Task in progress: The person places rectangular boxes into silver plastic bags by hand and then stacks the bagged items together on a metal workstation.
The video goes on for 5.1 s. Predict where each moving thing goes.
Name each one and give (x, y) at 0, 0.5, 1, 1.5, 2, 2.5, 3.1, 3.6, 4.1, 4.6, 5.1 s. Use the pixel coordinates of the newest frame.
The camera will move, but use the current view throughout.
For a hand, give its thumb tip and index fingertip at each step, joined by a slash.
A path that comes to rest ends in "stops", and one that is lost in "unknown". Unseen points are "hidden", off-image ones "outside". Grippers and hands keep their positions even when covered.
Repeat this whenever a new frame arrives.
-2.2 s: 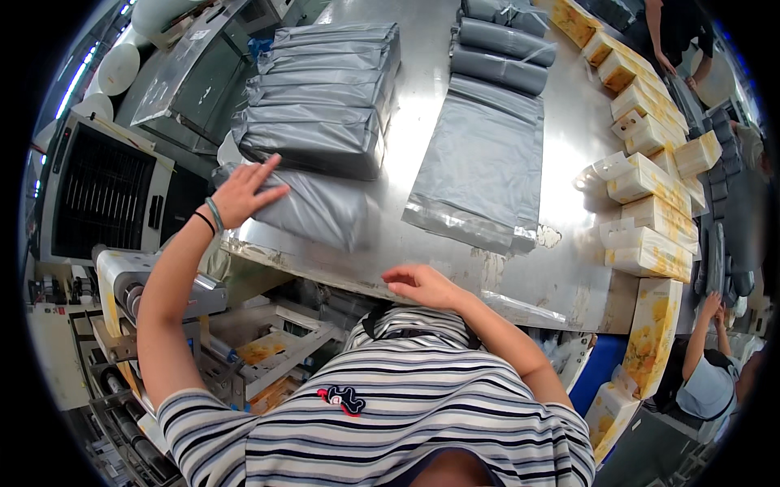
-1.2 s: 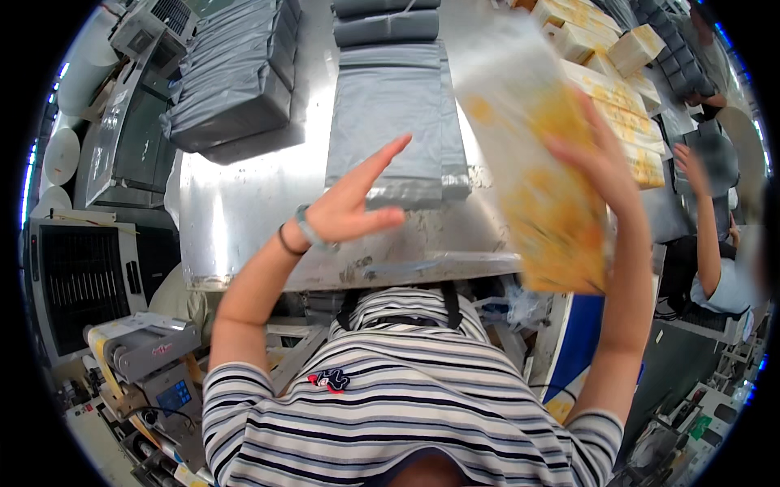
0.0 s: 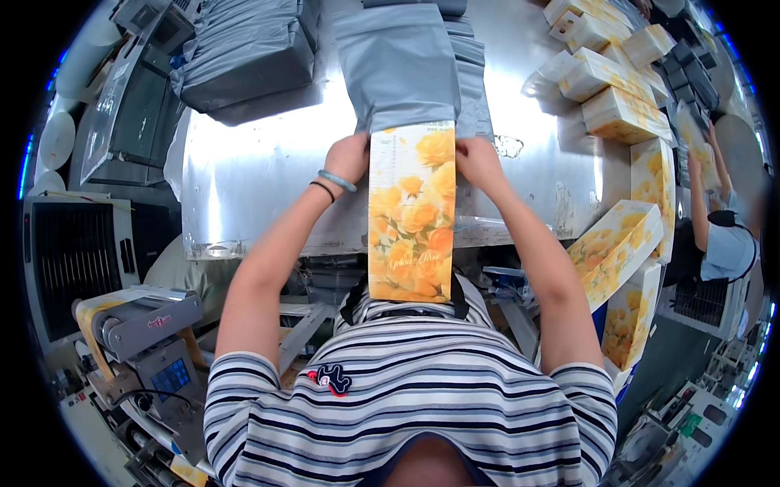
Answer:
silver plastic bag: (400, 71) (393, 95) (390, 90) (394, 88) (396, 87) (392, 90) (385, 98) stops
yellow floral box: (613, 252) (610, 245) (622, 139) (580, 63) (578, 57) stops
yellow floral box: hidden hidden hidden hidden (622, 284) (622, 284) (622, 275) (610, 263) (567, 100) stops
left hand: (369, 155)/(365, 153) (368, 166)/(356, 175) (353, 182)/(350, 187) (355, 188)/(356, 188) (368, 189)/(369, 192) (351, 190)/(356, 190) (314, 186)/(319, 188) (312, 200)/(314, 190) (327, 158)/(354, 139) (335, 163)/(341, 173) (357, 110)/(340, 100)
right hand: (455, 158)/(455, 153) (578, 244)/(626, 236) (622, 164)/(649, 140) (594, 90)/(608, 71) (370, 180)/(370, 171) (353, 184)/(355, 173) (581, 298)/(623, 299) (603, 273)/(640, 247) (488, 136)/(466, 122) (453, 143)/(445, 147) (436, 108)/(432, 102)

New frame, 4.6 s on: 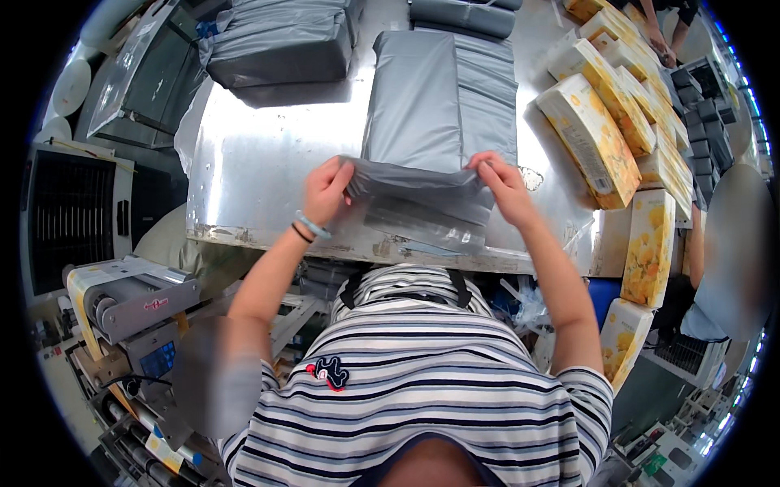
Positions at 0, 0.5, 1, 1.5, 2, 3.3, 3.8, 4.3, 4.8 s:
silver plastic bag: (414, 112) (412, 110) (269, 94) stops
yellow floral box: (589, 140) (589, 140) (589, 140) (591, 140) (451, 124) (424, 245) (445, 245) (449, 230) hidden
silver plastic bag: (487, 116) (487, 116) (419, 134) (452, 124) (496, 96) (464, 105) (474, 101) (451, 97) (474, 119)
left hand: (354, 168)/(359, 179) (384, 117)/(366, 103) (221, 109)/(252, 60) (481, 157)/(485, 121) (435, 137)/(407, 101) (396, 145)/(393, 141) (421, 136)/(421, 128) (412, 160)/(411, 146) (413, 199)/(408, 207)
right hand: (474, 167)/(466, 169) (462, 128)/(458, 120) (475, 99)/(479, 75) (604, 171)/(615, 173) (492, 122)/(483, 116) (493, 158)/(493, 155) (501, 155)/(502, 155) (489, 173)/(492, 169) (494, 266)/(495, 268)

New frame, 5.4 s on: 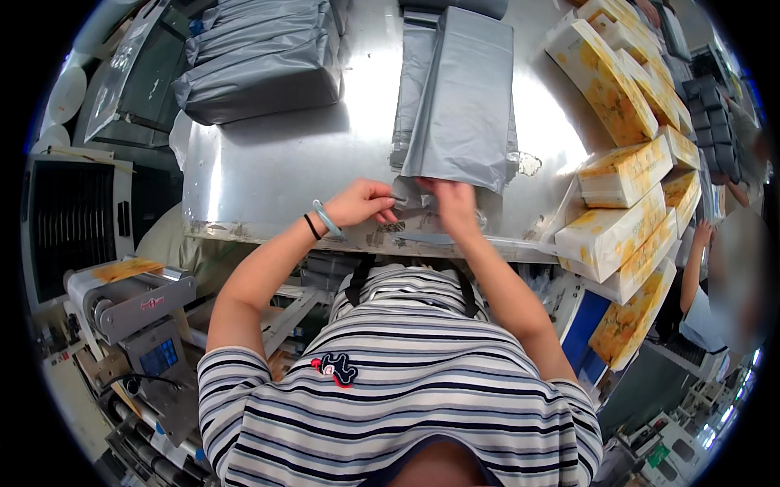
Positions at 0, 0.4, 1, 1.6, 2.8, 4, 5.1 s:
silver plastic bag: (463, 107) (463, 111) (463, 108) (461, 106) (252, 114) stops
bunch of three yellow floral boxes: (634, 265) (634, 265) (634, 265) (634, 265) (652, 219) (652, 42) (652, 42)
clear plastic strip: hidden hidden hidden hidden hidden (591, 171) (565, 182)
left hand: (393, 201)/(399, 208) (382, 203)/(391, 208) (386, 182)/(396, 175) (432, 120)/(403, 97) (604, 221)/(623, 178) (554, 53)/(553, 45) (406, 161)/(384, 120)
right hand: (429, 183)/(425, 173) (472, 209)/(462, 209) (504, 207)/(495, 202) (495, 152)/(499, 141) (637, 277)/(633, 271) (638, 136)/(643, 101) (546, 175)/(559, 169)

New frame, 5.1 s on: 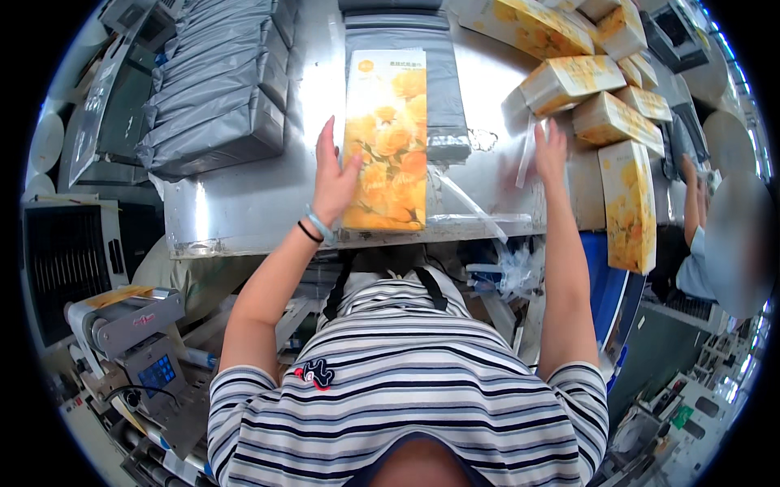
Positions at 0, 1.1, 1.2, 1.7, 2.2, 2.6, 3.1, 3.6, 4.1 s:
yellow floral box: (386, 140) (388, 141) (392, 140) (393, 213) (391, 217) hidden hidden hidden hidden
silver plastic bag: (439, 85) (439, 85) (439, 85) (388, 75) (385, 84) (420, 167) (409, 100) (410, 106) (412, 96)
clear plastic strip: (526, 152) (518, 264) hidden hidden hidden hidden hidden hidden hidden
left hand: (358, 157)/(332, 122) (361, 159)/(349, 129) (365, 161)/(352, 134) (353, 143)/(360, 123) (323, 157)/(330, 148) (356, 270)/(352, 262) (352, 200)/(356, 206) (354, 211)/(358, 208) (363, 201)/(368, 203)
right hand: (504, 147)/(518, 140) (496, 284)/(498, 281) (485, 185)/(479, 169) (418, 122)/(421, 124) (429, 132)/(425, 123) (462, 268)/(460, 268) (388, 159)/(388, 149) (388, 167)/(378, 170) (393, 170)/(389, 166)

